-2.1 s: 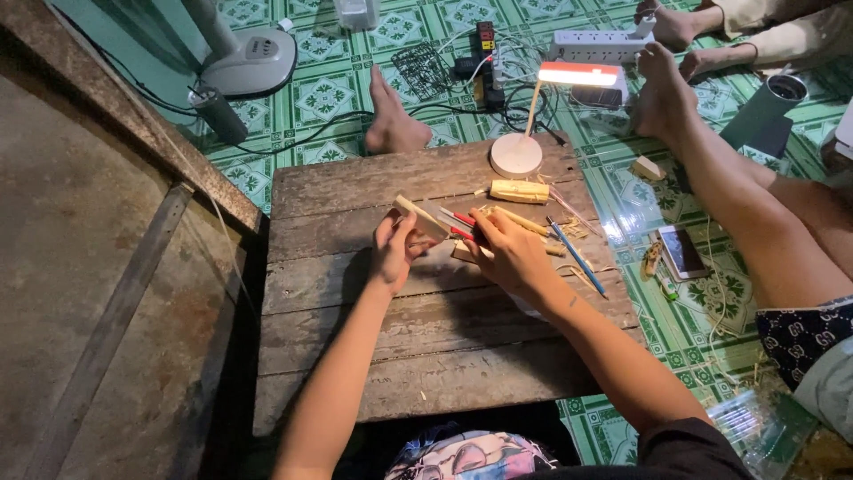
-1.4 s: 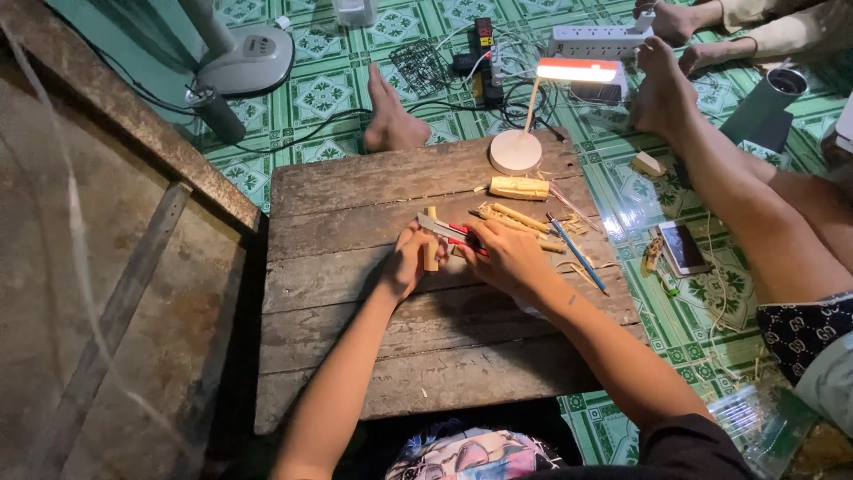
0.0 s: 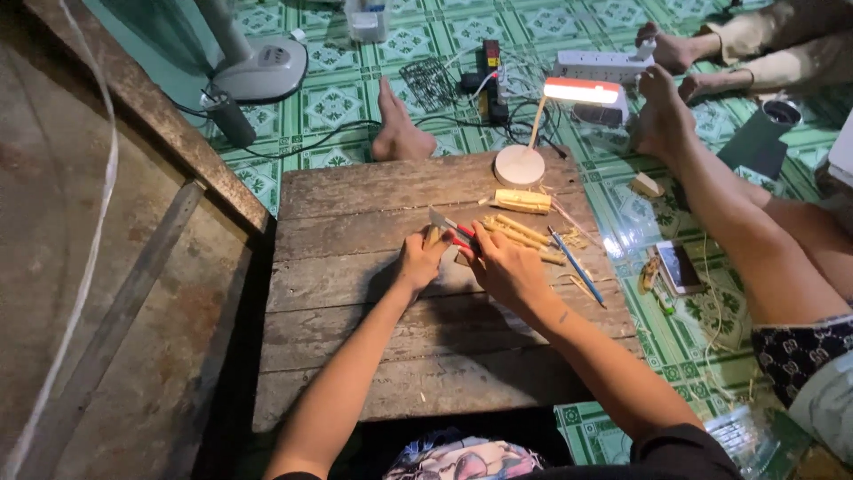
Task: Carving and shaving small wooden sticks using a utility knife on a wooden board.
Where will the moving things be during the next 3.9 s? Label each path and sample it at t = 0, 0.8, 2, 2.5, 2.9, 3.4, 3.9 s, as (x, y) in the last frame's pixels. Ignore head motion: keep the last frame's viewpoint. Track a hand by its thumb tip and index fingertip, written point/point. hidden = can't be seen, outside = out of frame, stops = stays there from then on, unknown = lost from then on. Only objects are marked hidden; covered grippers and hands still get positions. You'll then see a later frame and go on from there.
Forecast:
left hand: (456, 233)/(443, 251) (451, 230)/(437, 231) (457, 233)/(444, 234) (459, 237)/(437, 240) (465, 236)/(446, 241) stops

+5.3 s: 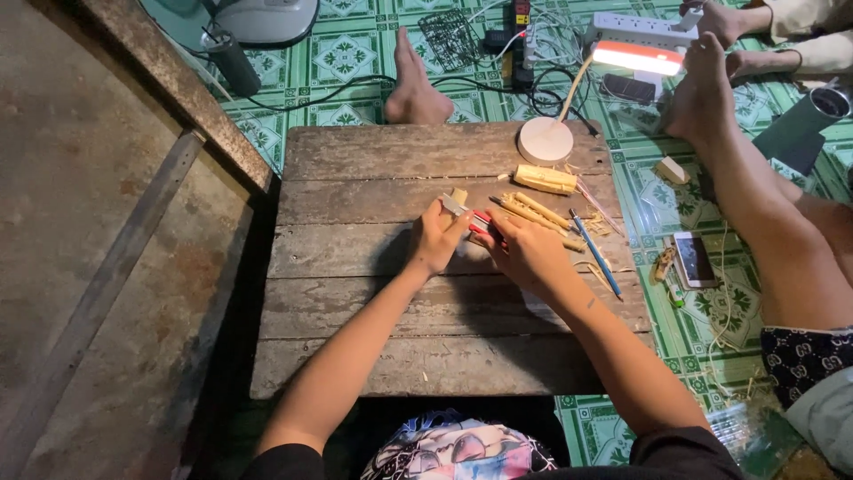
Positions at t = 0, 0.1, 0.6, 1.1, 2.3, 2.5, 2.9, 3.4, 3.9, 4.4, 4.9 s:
red utility knife: (480, 223) (480, 222) (483, 216) (481, 221) (483, 221) (484, 220) (483, 224) (484, 220) (482, 220) (489, 207) (491, 210)
left hand: (478, 209)/(464, 212) (477, 208)/(463, 211) (474, 209)/(458, 225) (476, 205)/(460, 210) (482, 209)/(461, 215) (487, 207)/(462, 215) (479, 209)/(462, 217) (480, 203)/(461, 217) (479, 204)/(464, 215) (479, 206)/(449, 203) (458, 203)/(453, 207)
right hand: (481, 241)/(484, 213) (483, 238)/(485, 210) (486, 233)/(496, 202) (482, 236)/(486, 209) (484, 235)/(491, 205) (484, 233)/(492, 204) (484, 237)/(489, 206) (485, 235)/(489, 204) (486, 235)/(489, 205) (489, 222)/(502, 193) (486, 223)/(496, 201)

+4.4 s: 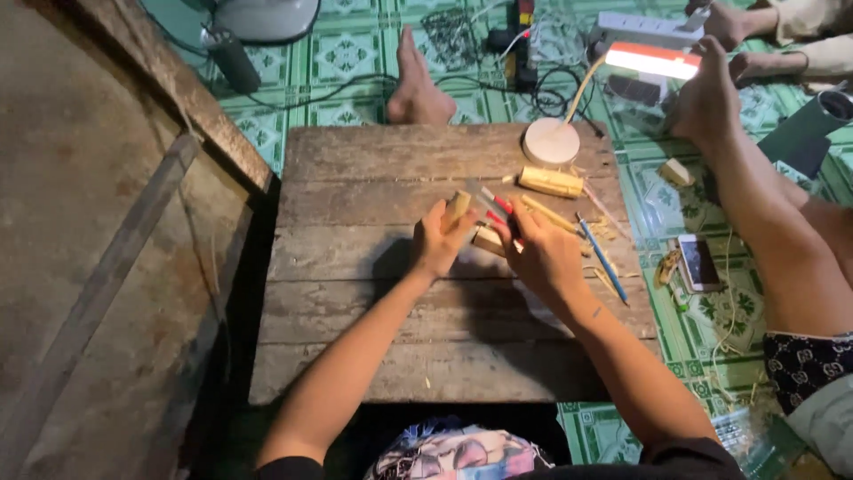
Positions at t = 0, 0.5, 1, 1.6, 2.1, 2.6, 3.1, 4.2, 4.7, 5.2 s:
red utility knife: (496, 212) (498, 215) (491, 219) (485, 223) (486, 226) (486, 226) (486, 224) (486, 226) (511, 210) (485, 222)
small wooden stick: (454, 212) (454, 204) (458, 209) (458, 214) (458, 213) (455, 211) (454, 214) (452, 211) (440, 203) (454, 191)
left hand: (485, 210)/(453, 205) (463, 207)/(458, 210) (465, 209)/(465, 218) (485, 222)/(476, 225) (484, 217)/(470, 227) (484, 217)/(463, 228) (483, 212)/(460, 227) (480, 217)/(458, 224) (445, 194)/(457, 200) (452, 199)/(448, 181)
right hand: (496, 227)/(509, 198) (493, 228)/(503, 206) (490, 233)/(495, 209) (485, 238)/(489, 215) (484, 239)/(487, 216) (485, 239)/(488, 214) (486, 235)/(490, 212) (488, 238)/(486, 212) (508, 226)/(513, 198) (485, 237)/(490, 213)

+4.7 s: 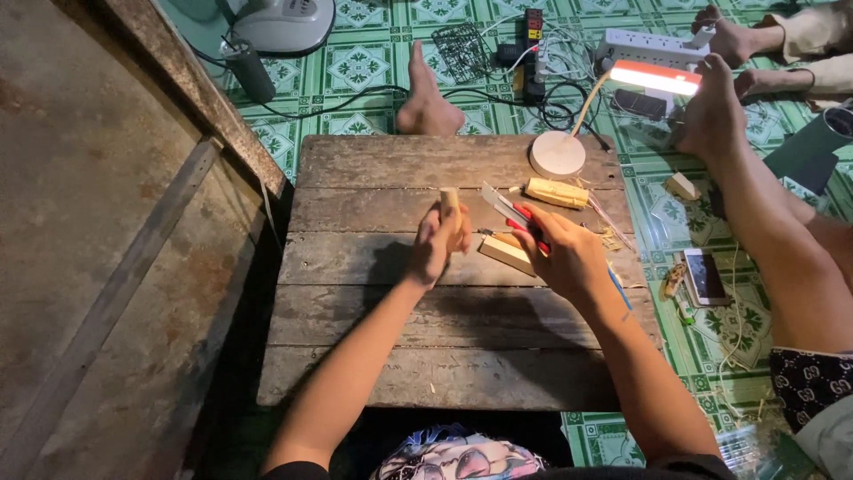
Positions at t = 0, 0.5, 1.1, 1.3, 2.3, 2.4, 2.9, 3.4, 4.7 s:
red utility knife: (518, 219) (493, 230) (491, 233) (493, 234) (494, 236) (494, 235) (492, 237) stops
small wooden stick: (449, 211) (463, 200) (469, 212) (467, 213) (464, 220) (464, 221) (463, 223) (462, 222) (468, 217)
left hand: (454, 202)/(465, 208) (460, 208)/(457, 190) (470, 224)/(471, 196) (469, 222)/(469, 199) (484, 228)/(476, 228) (483, 225)/(474, 234) (486, 228)/(477, 241) (479, 222)/(463, 233) (484, 224)/(464, 232)
right hand: (515, 235)/(521, 207) (493, 244)/(498, 222) (490, 247)/(496, 222) (492, 246)/(498, 221) (493, 251)/(498, 225) (493, 249)/(496, 222) (495, 254)/(498, 229) (492, 247)/(497, 224) (490, 247)/(494, 224)

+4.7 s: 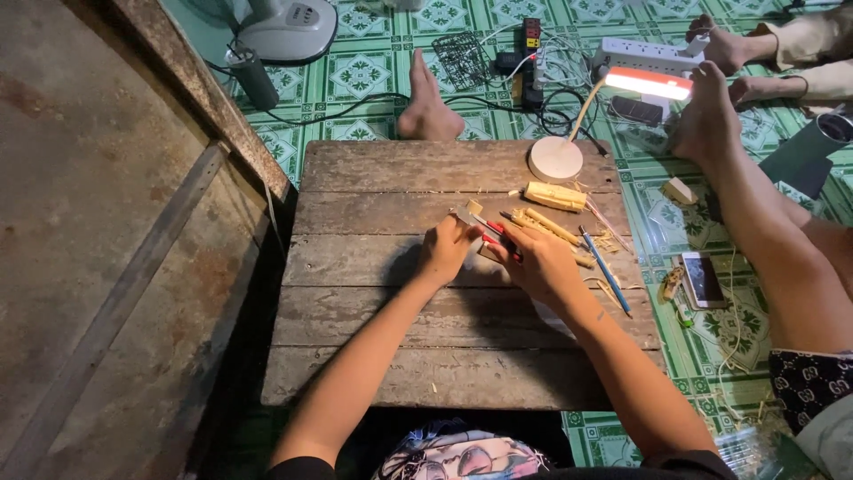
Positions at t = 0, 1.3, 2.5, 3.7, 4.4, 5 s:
left hand: (484, 226)/(464, 234) (490, 218)/(477, 221) (482, 224)/(470, 238) (481, 220)/(469, 211) (481, 225)/(466, 211) (485, 224)/(467, 219)

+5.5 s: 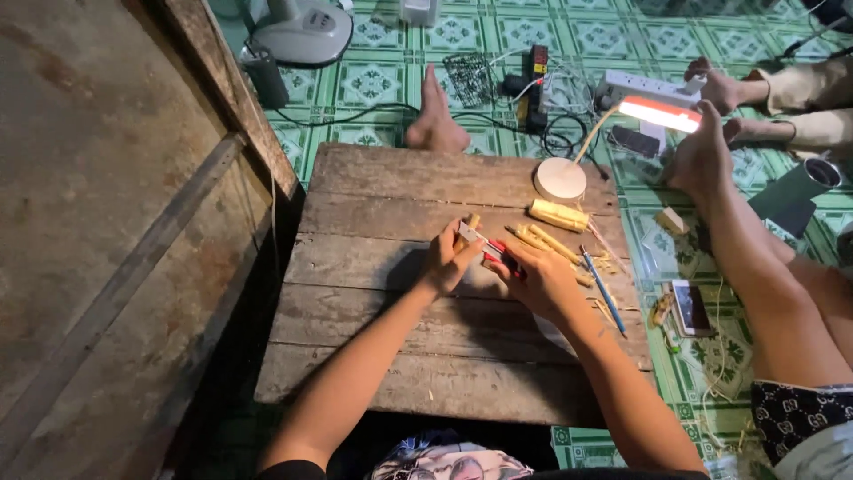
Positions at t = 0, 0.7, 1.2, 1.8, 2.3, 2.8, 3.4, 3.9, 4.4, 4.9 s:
red utility knife: (490, 248) (497, 248) (492, 250) (499, 248) (495, 244) (492, 242) (497, 242) (495, 243) (496, 243) (507, 241)
small wooden stick: (467, 233) (460, 230) (463, 229) (463, 230) (458, 231) (457, 227) (460, 229) (455, 226) stops
right hand: (495, 267)/(498, 243) (501, 262)/(502, 238) (497, 269)/(496, 244) (499, 263)/(501, 240) (497, 261)/(501, 235) (490, 261)/(489, 237) (501, 245)/(495, 232) (503, 251)/(493, 234) (503, 257)/(491, 238) (514, 262)/(504, 225)

